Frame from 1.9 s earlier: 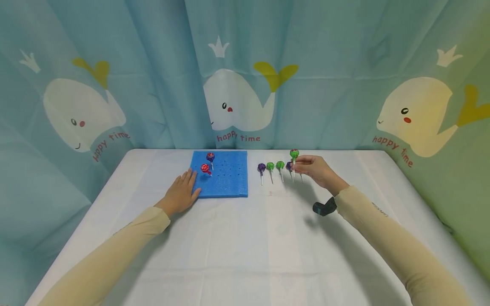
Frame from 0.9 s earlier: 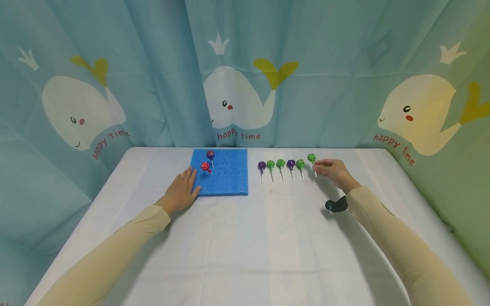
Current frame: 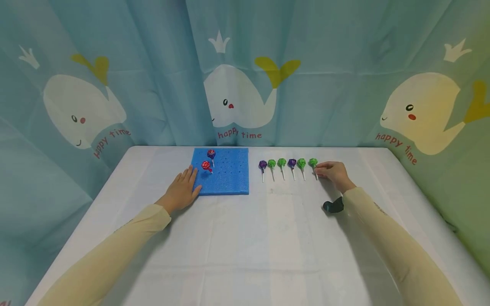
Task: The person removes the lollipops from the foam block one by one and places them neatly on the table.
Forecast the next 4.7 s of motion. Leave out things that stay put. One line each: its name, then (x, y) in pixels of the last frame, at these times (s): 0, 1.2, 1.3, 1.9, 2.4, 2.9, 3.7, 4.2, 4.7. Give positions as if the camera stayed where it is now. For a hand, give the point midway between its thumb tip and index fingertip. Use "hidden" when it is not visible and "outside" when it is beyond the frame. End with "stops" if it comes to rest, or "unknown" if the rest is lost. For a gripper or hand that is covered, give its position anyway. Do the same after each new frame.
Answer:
right hand: (317, 169) (316, 170) (316, 170) (318, 170) (318, 164) (297, 156) (245, 156) (228, 154) (218, 152)

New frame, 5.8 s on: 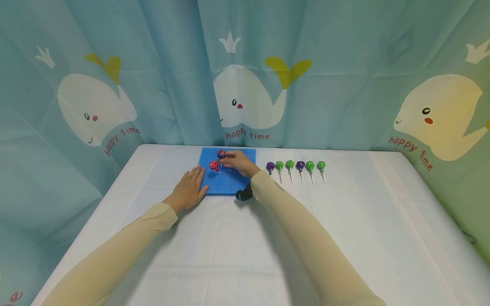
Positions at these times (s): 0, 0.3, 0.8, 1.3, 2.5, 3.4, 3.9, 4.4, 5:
purple lollipop: (221, 156) (223, 156) (225, 154) (230, 153) (246, 160) (274, 160) (295, 161) (318, 156) (340, 149)
right hand: (221, 159) (221, 159) (222, 157) (228, 156) (244, 164) (272, 164) (292, 165) (313, 160) (336, 155)

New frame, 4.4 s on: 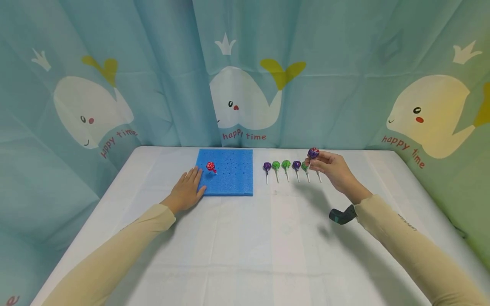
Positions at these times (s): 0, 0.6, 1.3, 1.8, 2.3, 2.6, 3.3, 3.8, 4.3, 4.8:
purple lollipop: (313, 155) (335, 148) (337, 156) (331, 161) (327, 164) stops
right hand: (308, 159) (330, 154) (336, 162) (334, 167) (331, 169) (331, 170) (331, 172) (332, 172) (334, 166) (320, 155)

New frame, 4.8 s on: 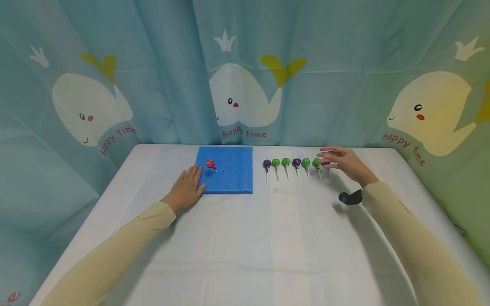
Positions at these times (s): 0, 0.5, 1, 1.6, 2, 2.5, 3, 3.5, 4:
red lollipop: (211, 164) (211, 164) (211, 164) (211, 164) (211, 164) (213, 165) (217, 160) (220, 156) (233, 154)
right hand: (320, 153) (282, 148) (246, 153) (220, 159) (209, 163) (213, 167) (215, 164) (218, 160) (230, 159)

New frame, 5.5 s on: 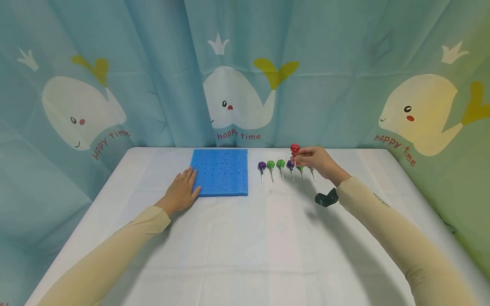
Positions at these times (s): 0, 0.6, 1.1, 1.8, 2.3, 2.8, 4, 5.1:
red lollipop: (295, 150) (325, 150) (333, 156) (330, 162) stops
right hand: (294, 157) (324, 156) (334, 161) (333, 168) (336, 169) (336, 170) (337, 172) (337, 174)

